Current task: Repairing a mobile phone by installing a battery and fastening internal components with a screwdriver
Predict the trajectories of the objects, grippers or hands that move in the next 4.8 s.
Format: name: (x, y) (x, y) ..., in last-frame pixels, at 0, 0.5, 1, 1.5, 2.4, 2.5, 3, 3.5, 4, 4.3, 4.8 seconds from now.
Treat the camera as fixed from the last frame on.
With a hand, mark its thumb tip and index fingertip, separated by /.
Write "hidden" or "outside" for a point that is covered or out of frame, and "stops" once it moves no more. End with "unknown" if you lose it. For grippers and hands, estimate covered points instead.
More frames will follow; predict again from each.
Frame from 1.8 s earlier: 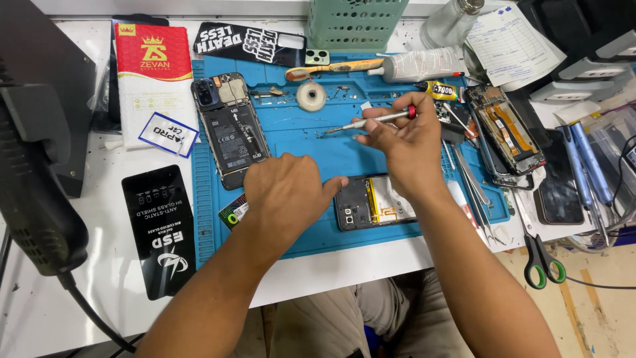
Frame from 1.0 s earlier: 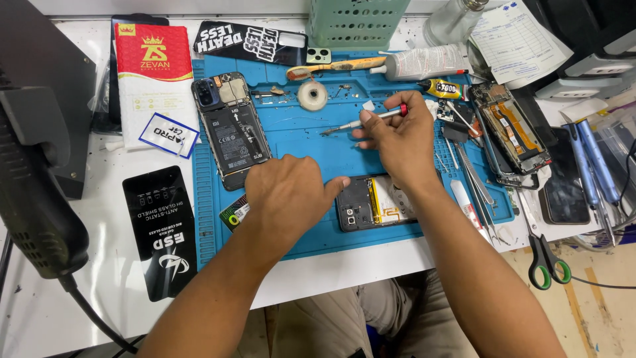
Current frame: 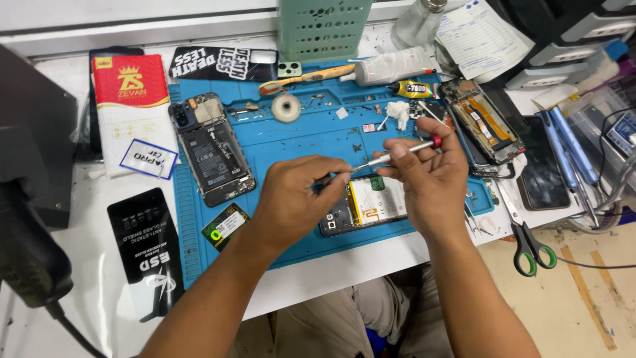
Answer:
silver precision screwdriver with red cap: (396, 155) (414, 167) (422, 170) (420, 176) (398, 171) (382, 172) (351, 170) (338, 165) (333, 161) (336, 159) (340, 161)
left hand: (345, 172)/(354, 168) (346, 172)/(354, 170) (350, 179)/(363, 173) (355, 182)/(363, 178) (320, 160)/(336, 146) (305, 153)/(319, 138) (303, 158)/(314, 138) (300, 159)/(312, 138) (298, 160)/(310, 137) (301, 161)/(310, 138) (303, 163)/(312, 138)
right hand: (398, 145)/(419, 124) (418, 162)/(451, 137) (423, 166)/(462, 137) (415, 176)/(464, 142) (381, 177)/(438, 135) (365, 181)/(410, 138) (339, 182)/(362, 140) (320, 173)/(335, 140) (323, 171)/(329, 133) (325, 169)/(333, 131) (332, 176)/(339, 130)

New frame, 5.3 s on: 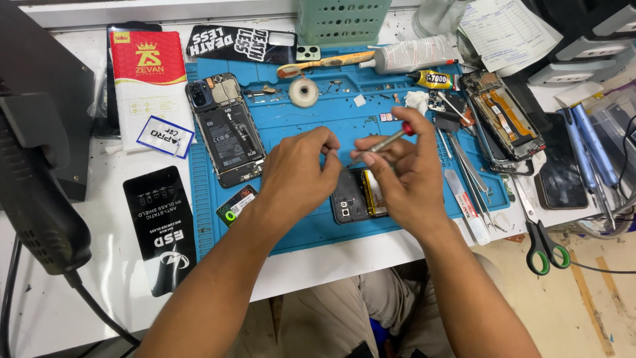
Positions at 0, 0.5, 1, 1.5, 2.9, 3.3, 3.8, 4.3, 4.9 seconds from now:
silver precision screwdriver with red cap: (382, 145) (418, 151) (423, 157) (438, 156) (439, 160) (441, 160) (438, 164) (425, 167) (377, 165)
left hand: (332, 153)/(335, 151) (363, 174)/(368, 178) (358, 159)/(354, 182) (368, 167)/(378, 174) (371, 172)/(377, 185) (367, 168)/(374, 185) (369, 169)/(373, 186) (337, 140)/(348, 119) (329, 137)/(335, 115)
right hand: (366, 158)/(392, 115) (409, 155)/(447, 121) (417, 163)/(457, 125) (434, 158)/(480, 131) (430, 164)/(481, 136) (433, 165)/(486, 138) (426, 171)/(479, 143) (415, 174)/(460, 140) (369, 174)/(393, 134)

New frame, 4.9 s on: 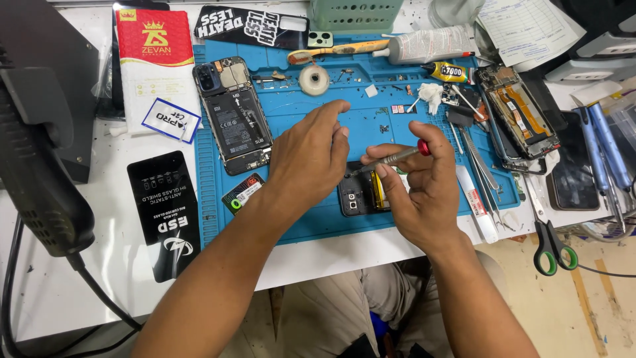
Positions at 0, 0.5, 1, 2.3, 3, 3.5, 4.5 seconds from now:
silver precision screwdriver with red cap: (390, 160) (377, 157) (376, 155) (381, 153) (413, 156) (440, 161) (458, 167)
left hand: (340, 129)/(346, 106) (342, 131)/(347, 106) (342, 133)/(347, 107) (347, 139)/(350, 113) (360, 149)/(364, 148) (381, 175)/(384, 178) (386, 164)/(381, 183)
right hand: (381, 169)/(409, 129) (364, 165)/(381, 131) (367, 164)/(379, 127) (369, 166)/(387, 126) (398, 167)/(435, 127) (431, 169)/(477, 133) (451, 174)/(507, 148)

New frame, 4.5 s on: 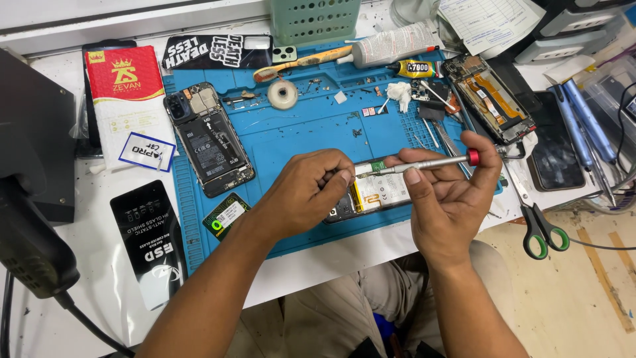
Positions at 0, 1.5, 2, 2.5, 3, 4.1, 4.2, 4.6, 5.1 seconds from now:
silver precision screwdriver with red cap: (417, 165) (362, 172) (362, 178) (354, 175) (354, 171) (365, 171) (373, 169) (405, 165) (412, 169)
left hand: (348, 171)/(347, 189) (306, 139)/(321, 127) (309, 143)/(322, 127) (311, 144)/(324, 128) (315, 149)/(329, 129) (323, 156)/(334, 139) (332, 166)/(338, 160) (353, 183)/(359, 181) (356, 177)/(359, 185)
right hand: (412, 174)/(461, 142) (357, 181)/(380, 142) (358, 188)/(377, 145) (336, 186)/(353, 153) (341, 182)/(356, 144) (347, 186)/(365, 141) (356, 183)/(382, 139) (395, 168)/(439, 137) (402, 173)/(447, 141)

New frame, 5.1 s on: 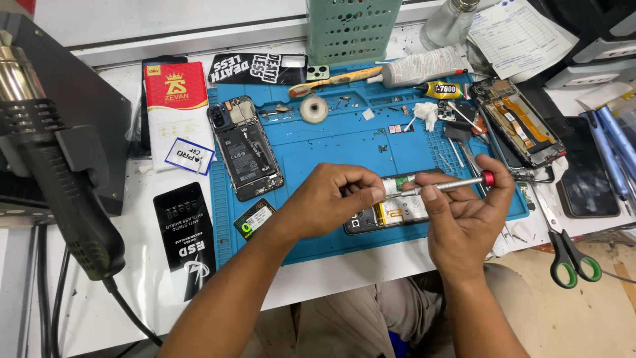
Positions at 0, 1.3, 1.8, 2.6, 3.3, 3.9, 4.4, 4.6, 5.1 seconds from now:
silver precision screwdriver with red cap: (438, 187) (446, 188) (448, 189) (444, 192) (383, 199) (364, 193) stops
left hand: (383, 191)/(385, 200) (379, 185)/(378, 201) (381, 184)/(382, 194) (352, 157)/(368, 152) (344, 152)/(355, 145) (339, 149)/(351, 140) stops
right hand: (428, 190)/(474, 162) (436, 186)/(490, 172) (437, 189)/(492, 176) (433, 191)/(487, 171) (376, 206)/(405, 169) (359, 205)/(358, 167) (345, 206)/(367, 169) (351, 203)/(363, 172) (362, 203)/(360, 165)

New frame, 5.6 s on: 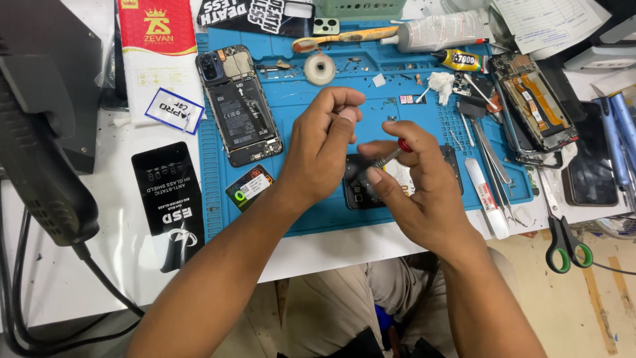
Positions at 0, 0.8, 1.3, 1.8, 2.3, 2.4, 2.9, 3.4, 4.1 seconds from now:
silver precision screwdriver with red cap: (383, 161) (458, 166) (465, 178) (470, 182) (487, 178) (492, 180) (481, 178) (480, 181) (447, 191)
left hand: (348, 112)/(363, 101) (399, 178)/(403, 189) (404, 193)/(398, 197) (404, 188)/(391, 201) (405, 169)/(389, 158) (401, 160)/(390, 155) (400, 158)/(411, 147) (398, 158)/(415, 147) (372, 129)/(391, 122)
right hand: (375, 173)/(387, 128) (447, 174)/(498, 130) (459, 188)/(510, 140) (463, 192)/(522, 151) (485, 181)/(552, 163) (486, 182)/(559, 166) (474, 179)/(545, 163) (474, 179)/(541, 171) (436, 193)/(493, 171)

